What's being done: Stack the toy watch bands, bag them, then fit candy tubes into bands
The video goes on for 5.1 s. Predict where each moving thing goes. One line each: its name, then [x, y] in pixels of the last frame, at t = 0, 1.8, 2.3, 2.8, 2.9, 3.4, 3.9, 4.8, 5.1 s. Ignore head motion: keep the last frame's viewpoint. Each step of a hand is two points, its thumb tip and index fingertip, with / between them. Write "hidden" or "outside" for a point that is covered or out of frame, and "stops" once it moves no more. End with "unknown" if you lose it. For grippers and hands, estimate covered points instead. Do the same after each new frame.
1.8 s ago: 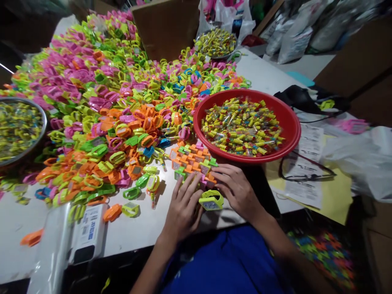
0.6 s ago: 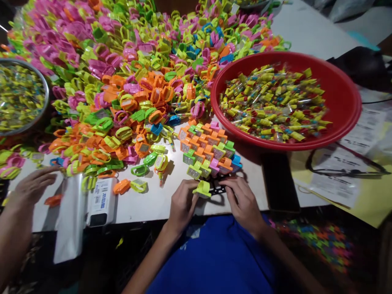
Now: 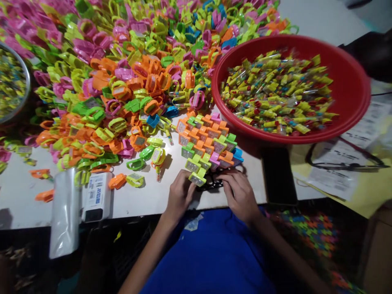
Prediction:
yellow-green toy watch on candy tube: hidden [230, 221] [230, 176] [213, 175] stops
yellow-green toy watch on candy tube: hidden hidden hidden [137, 165] [168, 181] [183, 198] [249, 225] [226, 178] [222, 173]
left hand: [196, 179]/[197, 179] [195, 217]/[193, 215] [149, 127]/[145, 127] [150, 161]/[151, 161] [176, 177]/[176, 175] [189, 196]/[188, 190] [217, 230]/[219, 205] [205, 181]/[207, 176] [205, 181]/[206, 175]
right hand: [226, 181]/[216, 178] [213, 223]/[208, 209] [217, 177]/[213, 175] [213, 179]/[207, 170] [213, 180]/[206, 171] [219, 181]/[211, 175] [226, 208]/[218, 204] [224, 182]/[214, 174] [222, 182]/[212, 173]

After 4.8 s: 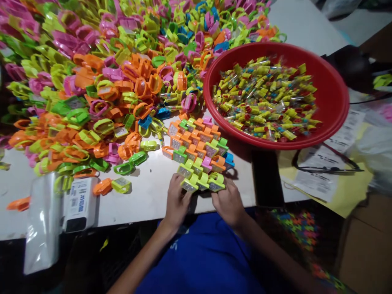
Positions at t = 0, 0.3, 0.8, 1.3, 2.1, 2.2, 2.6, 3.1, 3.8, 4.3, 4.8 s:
yellow-green toy watch on candy tube: hidden hidden hidden hidden hidden hidden hidden hidden [237, 207] [247, 189] [228, 184]
blue toy watch on candy tube: [145, 123] [145, 123] [145, 123] [146, 122] [148, 122] [144, 120] [151, 114] [150, 125] [203, 206] [212, 258] [221, 224]
left hand: [195, 186]/[198, 181] [195, 186]/[197, 180] [192, 187]/[196, 181] [144, 111]/[135, 98] [154, 122]/[146, 111] [163, 127]/[153, 114] [165, 135]/[162, 122] [163, 124]/[157, 119] [218, 224]/[210, 184] [220, 265]/[226, 239] [213, 225]/[221, 208]
right hand: [214, 186]/[204, 178] [213, 186]/[203, 177] [211, 187]/[205, 180] [211, 189]/[207, 180] [213, 188]/[208, 180] [213, 188]/[208, 180] [213, 188]/[209, 182] [213, 188]/[207, 181] [230, 213]/[223, 196] [227, 184]/[229, 182] [227, 188]/[219, 180]

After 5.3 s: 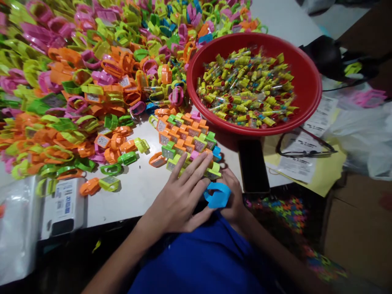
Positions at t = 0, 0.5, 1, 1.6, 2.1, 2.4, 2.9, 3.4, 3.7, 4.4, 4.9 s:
blue toy watch on candy tube: [217, 196] [219, 203] [212, 203] [230, 231] [208, 177] [204, 195] [250, 198] [223, 169] [219, 169] stops
left hand: [210, 204]/[211, 187] [212, 207]/[212, 190] [205, 209]/[206, 193] [220, 251]/[226, 195] [203, 187]/[208, 164] [200, 207]/[205, 172] [238, 222]/[248, 180] [205, 172]/[220, 149] [205, 171]/[217, 149] [199, 167]/[208, 143] [185, 157]/[190, 138]
right hand: [206, 179]/[202, 179] [209, 182]/[203, 180] [211, 177]/[205, 183] [231, 204]/[222, 192] [215, 153]/[213, 147] [234, 161]/[234, 152] [226, 191]/[219, 186] [217, 174]/[210, 165] [217, 178]/[210, 165] [219, 177]/[208, 165] [199, 142]/[199, 132]

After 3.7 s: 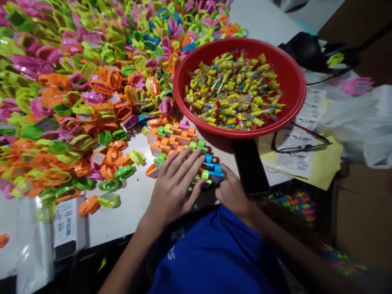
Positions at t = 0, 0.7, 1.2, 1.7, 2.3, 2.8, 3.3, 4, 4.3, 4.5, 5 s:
left hand: [199, 180]/[208, 157] [193, 176]/[198, 153] [178, 168]/[181, 149] [175, 169]/[180, 148] [134, 160]/[136, 143] [147, 140]/[151, 131] [152, 142]/[153, 134] [147, 145]/[154, 136] [150, 116]/[145, 97] [152, 111]/[148, 96] [143, 120]/[146, 123]
right hand: [216, 182]/[207, 170] [217, 182]/[205, 171] [190, 150]/[190, 141] [194, 147]/[187, 147] [208, 142]/[202, 139] [195, 149]/[193, 131] [162, 138]/[158, 124] [205, 165]/[179, 152] [192, 248]/[170, 258] [148, 283]/[142, 290] [164, 268]/[141, 285]

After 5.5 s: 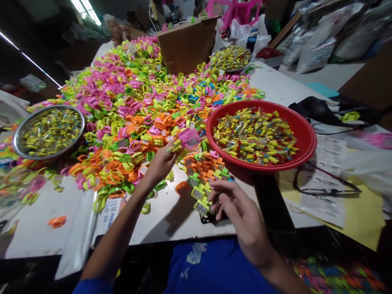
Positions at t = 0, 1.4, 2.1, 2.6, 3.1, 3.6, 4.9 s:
pink toy watch on candy tube: [189, 138] [192, 233] [208, 235] [204, 231] [208, 222] stops
pink toy watch on candy tube: [189, 138] [260, 231] [225, 229] [226, 227] [225, 226] [220, 223] [217, 218]
yellow toy watch on candy tube: hidden [228, 175] [228, 175] [228, 175] [228, 175] [228, 175] [247, 181]
left hand: [179, 151]/[181, 151] [188, 240]/[191, 228] [204, 239]/[209, 227] [201, 235]/[206, 223] [202, 225]/[205, 216] [204, 230]/[205, 218] [212, 225]/[214, 218]
right hand: [220, 194]/[209, 186] [237, 230]/[236, 225] [220, 224]/[216, 224] [221, 223]/[218, 223] [222, 223]/[216, 220] [219, 223]/[212, 225] [243, 204]/[253, 204]

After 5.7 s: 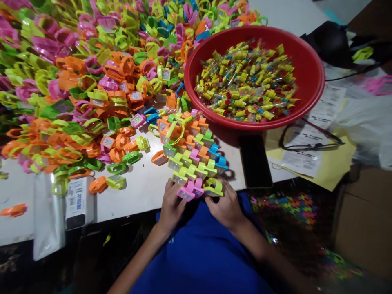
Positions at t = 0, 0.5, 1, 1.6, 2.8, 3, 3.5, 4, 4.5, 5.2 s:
yellow toy watch on candy tube: [214, 187] [211, 186] [209, 184] [209, 185] hidden hidden [206, 182] [206, 182] [206, 182] hidden
yellow-green toy watch on candy tube: [175, 131] [175, 131] [175, 131] [175, 131] [175, 131] [175, 131] [251, 108] [227, 182] [215, 180] [214, 180]
blue toy watch on candy tube: [153, 118] [153, 118] [153, 118] [153, 118] [153, 118] [153, 118] [156, 111] [163, 112] [176, 115] [190, 140]
left hand: [190, 194]/[195, 186] [192, 194]/[195, 188] [198, 205]/[202, 193] [202, 197]/[205, 190] [207, 189]/[207, 180] [200, 193]/[204, 183] [160, 109]/[163, 106] unknown
right hand: [208, 188]/[206, 184] [201, 189]/[199, 182] [204, 191]/[200, 179] [203, 190]/[201, 180] [224, 164]/[206, 162] [200, 129]/[178, 115] [215, 123]/[212, 122] [216, 182]/[213, 181] [218, 184]/[209, 174] [212, 184]/[208, 173]

